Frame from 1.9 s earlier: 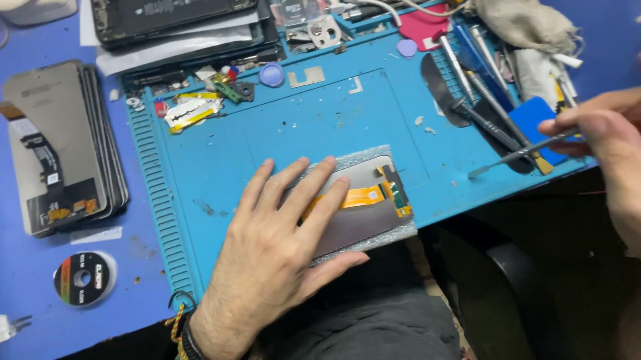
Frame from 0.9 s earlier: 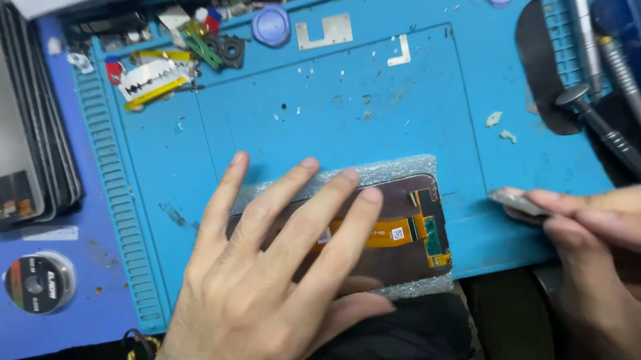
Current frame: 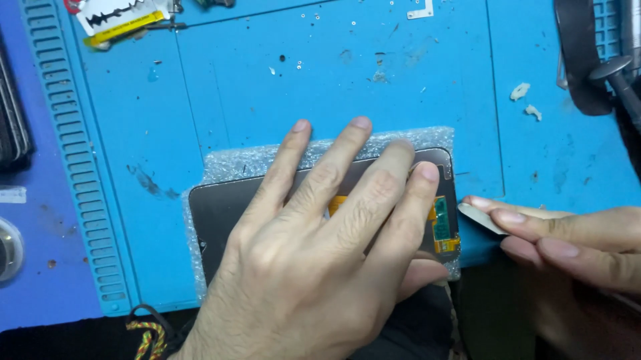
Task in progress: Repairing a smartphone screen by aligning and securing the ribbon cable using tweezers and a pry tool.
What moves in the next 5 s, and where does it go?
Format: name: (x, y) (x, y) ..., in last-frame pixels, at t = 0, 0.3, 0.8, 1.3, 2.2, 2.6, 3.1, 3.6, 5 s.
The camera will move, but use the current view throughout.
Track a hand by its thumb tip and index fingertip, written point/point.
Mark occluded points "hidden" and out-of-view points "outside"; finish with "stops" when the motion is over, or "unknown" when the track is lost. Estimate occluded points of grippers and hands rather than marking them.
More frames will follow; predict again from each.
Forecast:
thin metal pry tool: (511, 234) (510, 235) (511, 233) (512, 234) (512, 234) (524, 243) (525, 245) (525, 244) (609, 270)
left hand: (457, 269)/(432, 170) (448, 253)/(429, 167) (452, 260)/(424, 173) (452, 262)/(425, 174) (451, 261)/(426, 177) (453, 265)/(424, 175) (451, 262)/(425, 174) (451, 263)/(424, 175) (277, 296)/(291, 195)
right hand: (560, 264)/(509, 228) (559, 261)/(506, 229) (557, 258)/(507, 229) (557, 258)/(508, 227) (561, 269)/(507, 228) (558, 273)/(509, 224) (554, 303)/(524, 228) (546, 280)/(505, 225) (515, 204)/(498, 214)

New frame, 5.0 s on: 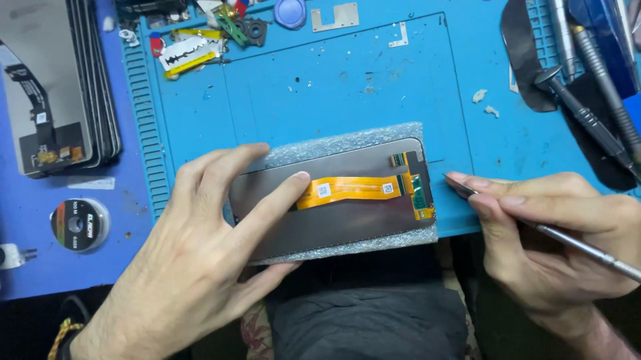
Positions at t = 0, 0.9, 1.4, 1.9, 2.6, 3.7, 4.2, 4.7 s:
phone screen with orange ribbon cable and foam backing: (333, 201) (329, 254) (362, 276) (356, 253) (357, 246) (352, 251) stops
thin metal pry tool: (551, 232) (557, 240) (542, 219) (464, 189) (428, 195) (435, 186) stops
left hand: (290, 259)/(299, 174) (274, 298)/(322, 261) (369, 320)/(405, 298) (355, 282)/(375, 251) (349, 274)/(375, 244) (354, 275)/(366, 249) (353, 270)/(363, 248) (350, 266)/(361, 247)
right hand: (478, 185)/(467, 195) (472, 202)/(489, 216) (478, 186)/(500, 205) (423, 167)/(411, 181) (432, 182)/(421, 194) (446, 170)/(440, 178) (447, 167)/(448, 177) (441, 169)/(434, 181)

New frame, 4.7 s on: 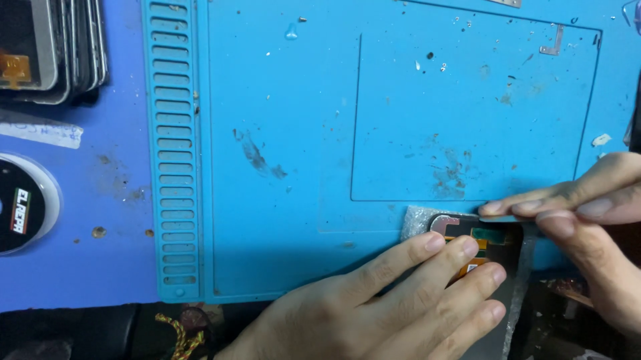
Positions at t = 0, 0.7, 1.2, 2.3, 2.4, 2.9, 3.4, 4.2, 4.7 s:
phone screen with orange ribbon cable and foam backing: (468, 303) (469, 303) (467, 300) (465, 301) (464, 302) (466, 304) (477, 346) (467, 292) (466, 294)
thin metal pry tool: (528, 219) (531, 221) (528, 223) (528, 223) (529, 222) (519, 218) outside (521, 226) (521, 227)
left hand: (471, 323)/(498, 304) (473, 330)/(501, 306) (472, 328)/(499, 303) (465, 320)/(494, 303) (468, 326)/(495, 304) (466, 328)/(499, 306) outside/(511, 324) (474, 324)/(499, 296) (471, 326)/(499, 297)
right hand: (549, 208)/(522, 216) (552, 210)/(539, 220) (562, 220)/(568, 220) (550, 212)/(514, 218) (553, 209)/(529, 216) (532, 207)/(508, 219) (568, 209)/(556, 219) (577, 247)/(518, 226) (575, 239)/(522, 228)

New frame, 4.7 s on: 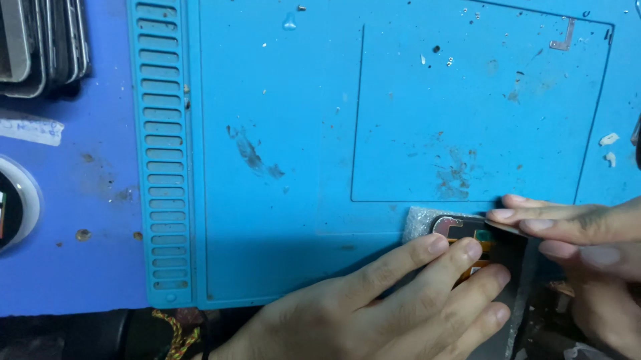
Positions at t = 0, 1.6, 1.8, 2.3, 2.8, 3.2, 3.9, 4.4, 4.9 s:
phone screen with orange ribbon cable and foam backing: (471, 305) (471, 305) (471, 304) (471, 304) (482, 334) outside outside outside outside
thin metal pry tool: (526, 234) (529, 230) (527, 229) (527, 228) outside outside outside stops
left hand: (475, 339)/(504, 309) (474, 333)/(503, 309) (473, 332)/(501, 308) (474, 338)/(500, 308) (475, 334)/(525, 327) outside/(560, 338) outside/(561, 332) outside/(569, 338) outside/(568, 344)
right hand: (578, 245)/(524, 232) (570, 239)/(530, 231) (559, 227)/(513, 212) (590, 262)/(539, 235) (617, 272)/(611, 261) outside outside outside outside

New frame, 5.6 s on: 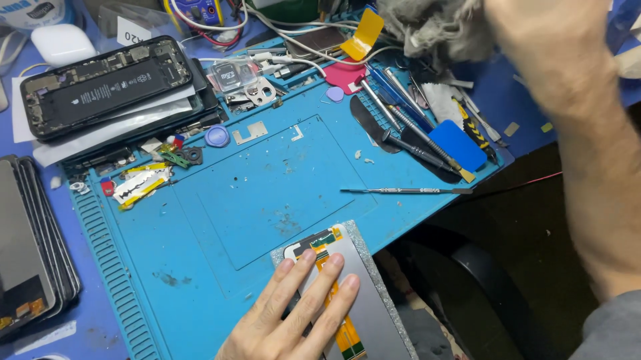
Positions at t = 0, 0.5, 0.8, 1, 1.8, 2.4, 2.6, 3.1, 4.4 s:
phone screen with orange ribbon cable and foam backing: (343, 312) (340, 310) (342, 308) (343, 309) (344, 312) (344, 306) (348, 304) (352, 300) (327, 323)
blue plastic pry card: (458, 146) (458, 146) (458, 146) (450, 147) (445, 139) (462, 142) (456, 144) (414, 213) (436, 142)
left hand: (337, 306)/(355, 281) (327, 297)/(354, 276) (343, 314)/(355, 275) (342, 310)/(357, 276) (339, 308)/(357, 278) (348, 309)/(358, 272) (355, 323)/(360, 272) (342, 302)/(356, 277) (322, 324)/(343, 299)

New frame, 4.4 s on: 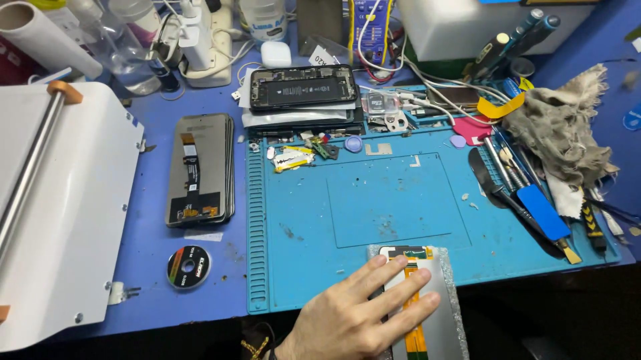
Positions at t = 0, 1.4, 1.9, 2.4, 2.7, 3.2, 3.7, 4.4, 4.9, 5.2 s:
phone screen with orange ribbon cable and foam backing: (413, 312) (412, 309) (410, 307) (402, 290) stops
black tweezers: hidden (515, 254) (575, 278) (579, 273) (467, 249) (460, 256) (457, 254) (456, 254) stops
left hand: (408, 311)/(433, 299) (404, 313)/(431, 300) (399, 300)/(421, 290) (405, 285)/(412, 273) stops
right hand: (598, 242)/(596, 253) (522, 266)/(512, 244) (598, 276)/(586, 281) (579, 283)/(565, 258) (470, 243)/(465, 249) (461, 245)/(460, 255) (457, 242)/(462, 255) (456, 242)/(465, 256) (457, 239)/(466, 244) (456, 239)/(466, 242)

